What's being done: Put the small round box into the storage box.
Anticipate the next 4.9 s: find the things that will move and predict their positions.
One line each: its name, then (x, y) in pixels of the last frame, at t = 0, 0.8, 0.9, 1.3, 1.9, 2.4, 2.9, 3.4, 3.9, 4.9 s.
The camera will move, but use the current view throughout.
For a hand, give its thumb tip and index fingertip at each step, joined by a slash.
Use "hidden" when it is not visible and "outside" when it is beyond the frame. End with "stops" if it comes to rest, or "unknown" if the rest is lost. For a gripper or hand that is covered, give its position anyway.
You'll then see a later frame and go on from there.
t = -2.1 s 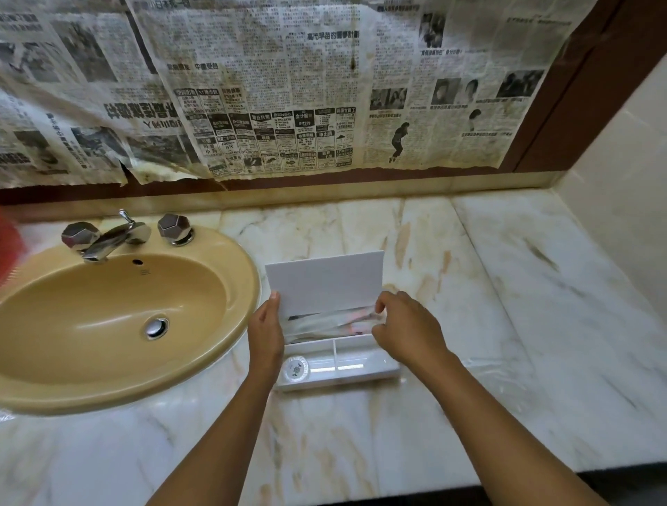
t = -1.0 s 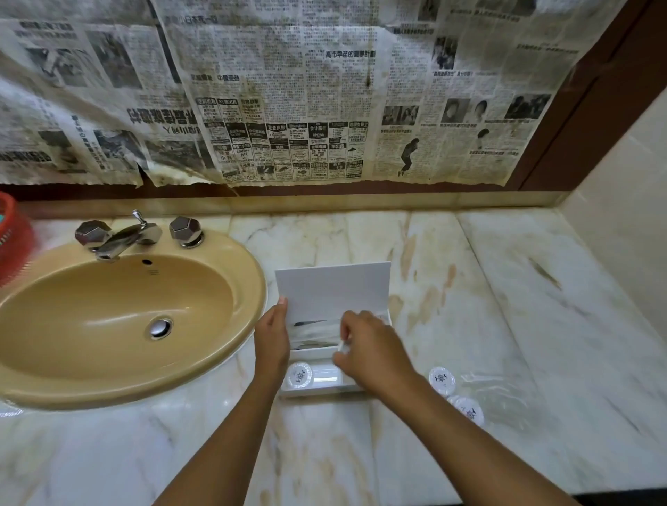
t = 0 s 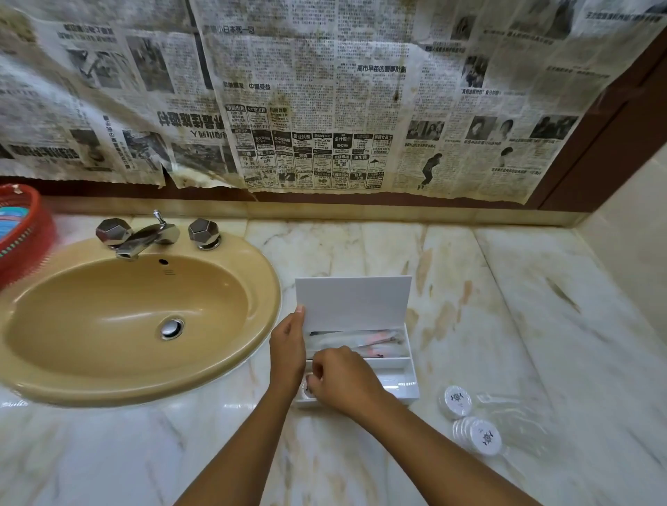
small round white box: (456, 399) (443, 388) (442, 387) (436, 382) (345, 368) (312, 382) (312, 385) (312, 385) (312, 385) hidden
small round white box: hidden hidden hidden hidden (441, 387) (441, 387) (441, 387) (438, 379) (436, 372) (313, 380)
right hand: (313, 370)/(316, 377) (445, 404)/(439, 373) (447, 404)/(439, 380) (442, 386)/(434, 373) (328, 373)/(349, 367) (303, 378)/(320, 376) (326, 365)/(331, 366) (426, 352)/(420, 336) (429, 376)/(430, 351) (309, 369)/(320, 371)

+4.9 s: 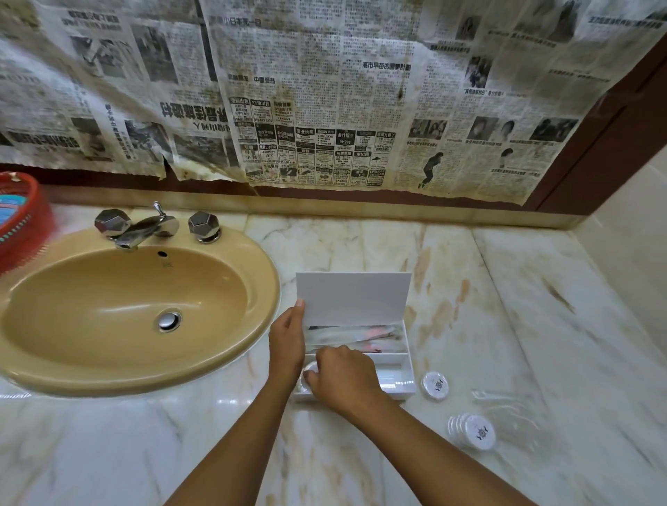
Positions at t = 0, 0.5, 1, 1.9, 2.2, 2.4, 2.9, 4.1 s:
small round white box: (436, 385) (436, 385) (409, 375) (354, 355) (313, 373) stops
small round white box: hidden hidden hidden (435, 386) (435, 386) (435, 386) (435, 386) (372, 346)
right hand: (308, 362)/(319, 364) (337, 350)/(339, 351) (424, 363)/(426, 340) (339, 356)/(350, 340) (299, 366)/(314, 362) (302, 368)/(317, 359) (331, 354)/(337, 344) (359, 345)/(372, 334)

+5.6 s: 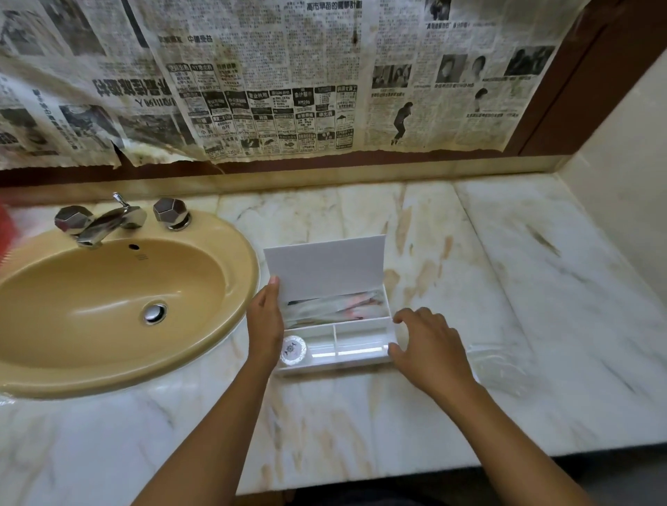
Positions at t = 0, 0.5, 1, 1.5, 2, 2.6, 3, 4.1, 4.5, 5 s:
small round white box: hidden (445, 379) (420, 352) (428, 337) hidden hidden hidden (320, 354) (320, 354) hidden
small round white box: hidden hidden hidden hidden (431, 352) (431, 352) (431, 352) (427, 339) (327, 338) (323, 345)
right hand: (390, 338)/(394, 314) (451, 384)/(434, 355) (421, 361)/(409, 336) (427, 341)/(422, 318) (311, 351)/(312, 341) (324, 342)/(319, 335) (320, 342)/(320, 339) (423, 339)/(419, 321) (322, 343)/(321, 325) (327, 343)/(321, 337)

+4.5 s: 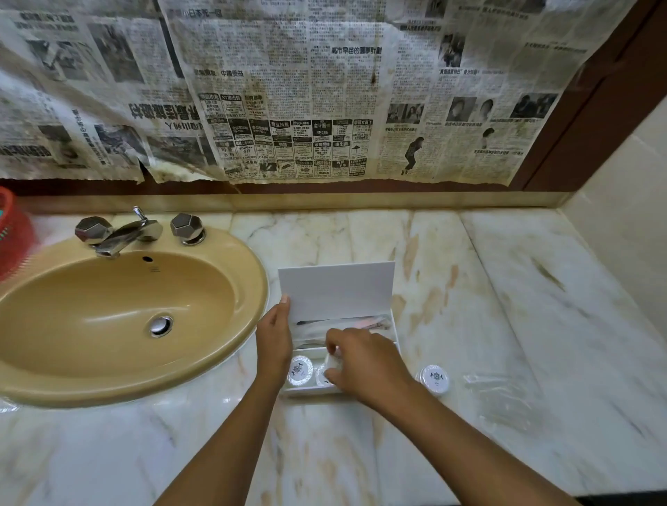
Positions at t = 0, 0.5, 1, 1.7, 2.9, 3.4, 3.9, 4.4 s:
small round white box: (336, 360) (330, 367) (326, 373) (328, 378) hidden hidden hidden hidden
small round white box: (435, 378) (435, 378) (435, 378) hidden (321, 372) (320, 374) (321, 374) (326, 374)
right hand: (330, 364)/(329, 347) (333, 365)/(327, 358) (348, 372)/(331, 379) (386, 354)/(374, 341) (313, 371)/(317, 362) (307, 368)/(328, 378) (305, 377)/(331, 390) (368, 354)/(362, 345)

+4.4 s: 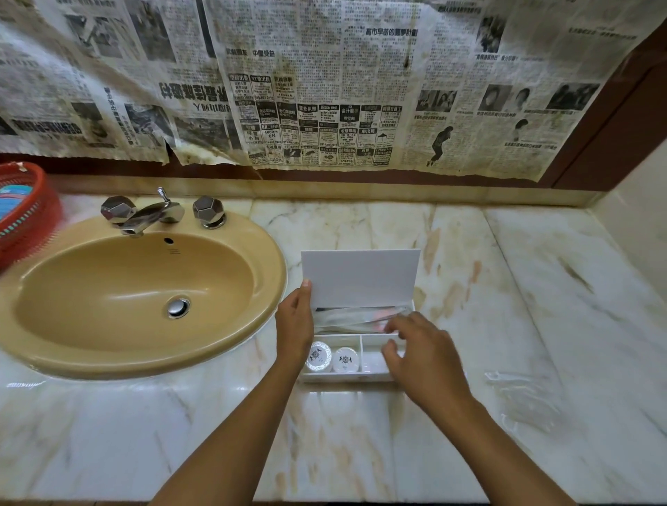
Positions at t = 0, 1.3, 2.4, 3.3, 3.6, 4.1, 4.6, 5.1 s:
small round white box: hidden (452, 374) (452, 374) (446, 372) (444, 372) (395, 331) (342, 358) (343, 358)
right hand: (390, 342)/(385, 333) (342, 356)/(343, 350) (365, 346)/(353, 344) (438, 362)/(435, 334) (449, 376)/(438, 350) (377, 335)/(396, 320) (333, 358)/(343, 357) (338, 357)/(353, 367)

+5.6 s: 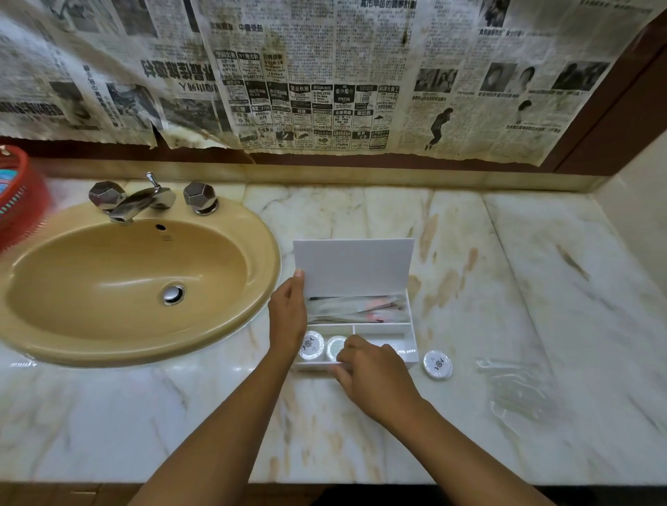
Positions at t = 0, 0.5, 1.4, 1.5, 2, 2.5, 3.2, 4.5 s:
small round white box: (438, 364) (438, 364) (430, 358) (432, 352) (346, 338) (336, 348) (339, 348) hidden
small round white box: hidden hidden hidden hidden (444, 367) (444, 367) hidden (337, 348)
right hand: (335, 359)/(348, 371) (361, 353)/(355, 353) (435, 361)/(421, 340) (432, 356)/(423, 334) (331, 343)/(345, 330) (347, 338)/(337, 343) (431, 352)/(422, 328) (332, 358)/(334, 353)

